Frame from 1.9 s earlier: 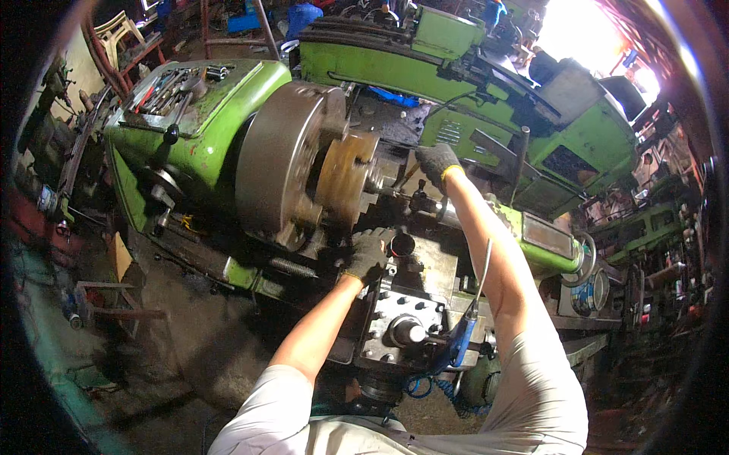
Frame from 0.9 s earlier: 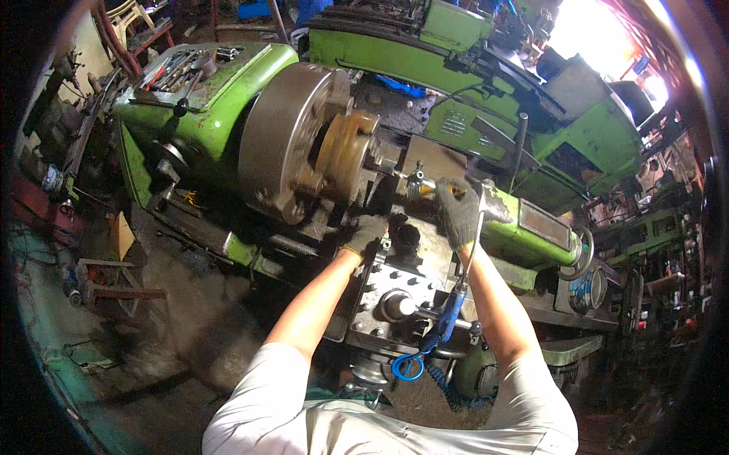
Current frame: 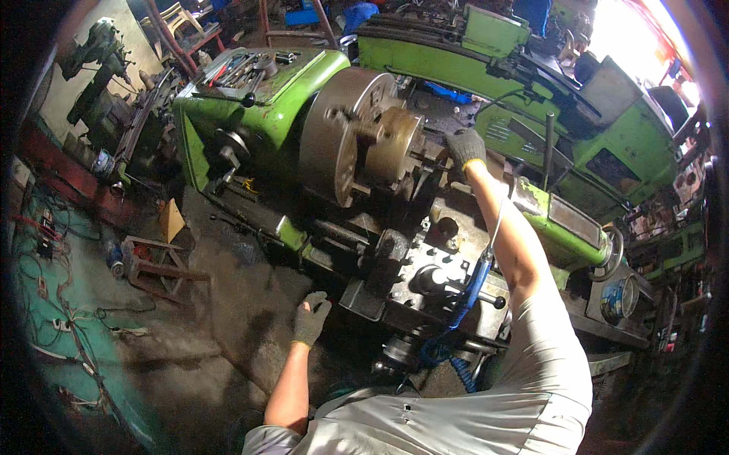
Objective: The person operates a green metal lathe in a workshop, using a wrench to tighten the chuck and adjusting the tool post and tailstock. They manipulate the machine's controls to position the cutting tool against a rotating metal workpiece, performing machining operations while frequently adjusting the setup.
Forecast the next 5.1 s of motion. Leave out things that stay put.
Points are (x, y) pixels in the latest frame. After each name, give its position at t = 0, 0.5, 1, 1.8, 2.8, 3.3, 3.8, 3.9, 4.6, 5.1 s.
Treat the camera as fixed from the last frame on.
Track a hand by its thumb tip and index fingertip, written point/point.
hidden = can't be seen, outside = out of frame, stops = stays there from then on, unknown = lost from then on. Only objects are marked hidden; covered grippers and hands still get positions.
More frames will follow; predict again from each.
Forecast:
small yellow-handled brush: (460, 210) (458, 224) stops
left hand: (329, 304)/(324, 295) (318, 313)/(314, 305) (309, 311)/(307, 308) (299, 314)/(294, 311) (297, 338)/(291, 333) (310, 329)/(306, 324) (323, 326)/(319, 319) (322, 328)/(318, 321) (314, 333)/(312, 328) (315, 333)/(310, 330)
right hand: (449, 137)/(454, 139) (464, 216)/(468, 212) (547, 285)/(545, 284) (435, 411)/(433, 419) (494, 363)/(501, 363) (522, 246)/(529, 241) (524, 245)/(527, 243) (523, 243)/(528, 242) (509, 255)/(512, 255) (508, 260)/(510, 258)

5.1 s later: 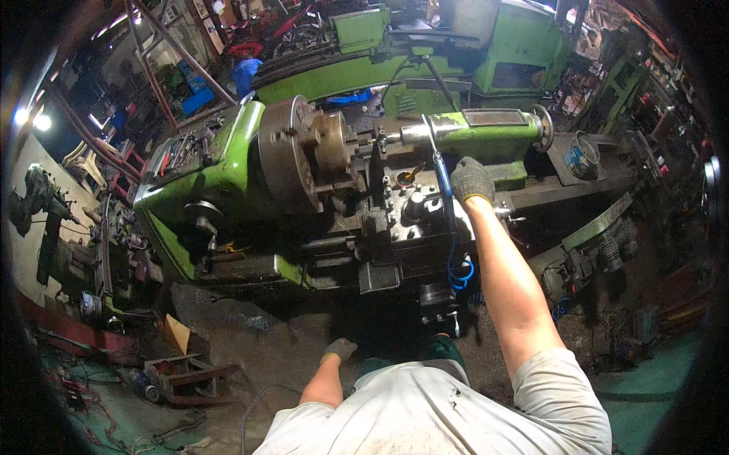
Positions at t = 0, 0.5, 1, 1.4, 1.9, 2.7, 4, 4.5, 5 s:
left hand: (357, 345)/(352, 347) (354, 348)/(349, 347) (361, 343)/(355, 343) (364, 346)/(358, 346) (364, 352)/(356, 352) (357, 338)/(352, 339) (367, 356)/(361, 358) (368, 347)/(361, 348) (354, 324)/(348, 327)
right hand: (460, 167)/(462, 168) (454, 168)/(459, 169) (441, 168)/(455, 167) (441, 169)/(453, 167) (444, 169)/(453, 166) (513, 206)/(510, 200) (506, 323)/(507, 322) (512, 332)/(515, 332) (498, 352)/(501, 351)

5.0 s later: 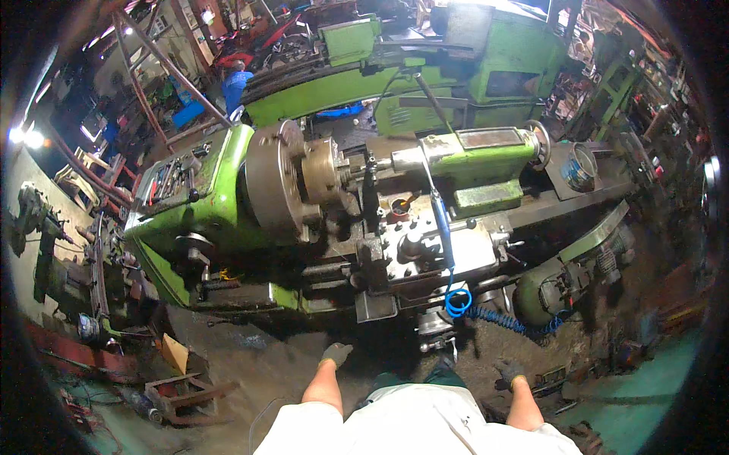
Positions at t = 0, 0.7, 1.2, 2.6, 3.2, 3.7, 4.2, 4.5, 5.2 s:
blue air blow gun with coiled hose: (440, 216) (440, 216) (440, 216) (440, 216) (440, 216) (440, 216) (440, 216) (440, 216) (518, 263)
left hand: (354, 346)/(348, 348) (359, 354)/(354, 357) (329, 328)/(325, 325) (311, 310)/(307, 312) (311, 311)/(305, 311) (308, 310)/(305, 309) (315, 315)/(306, 312) (339, 340)/(326, 333) (407, 229)/(411, 226)
right hand: (499, 367)/(502, 365) (508, 363)/(512, 359) (505, 371)/(510, 370) (498, 372)/(503, 371) (498, 372)/(502, 372) (499, 371)/(503, 372) (513, 281)/(517, 271) (444, 250)/(466, 205) (513, 285)/(500, 262)

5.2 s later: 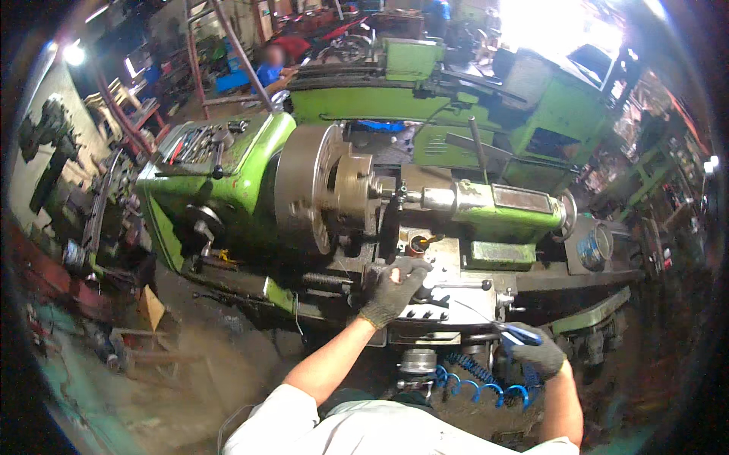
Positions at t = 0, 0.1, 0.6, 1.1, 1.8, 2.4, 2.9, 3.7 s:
blue air blow gun with coiled hose: (516, 333) (536, 323) (417, 213) (411, 218) stops
left hand: (419, 271)/(423, 268) (431, 271)/(433, 268) (438, 288)/(427, 274) (441, 291)/(429, 272) stops
right hand: (506, 352)/(497, 326) (527, 341)/(512, 318) (418, 223)/(420, 207) (415, 222)/(415, 208) (415, 228)/(408, 207) (412, 228)/(408, 207) (411, 233)/(410, 208) (411, 226)/(408, 208)

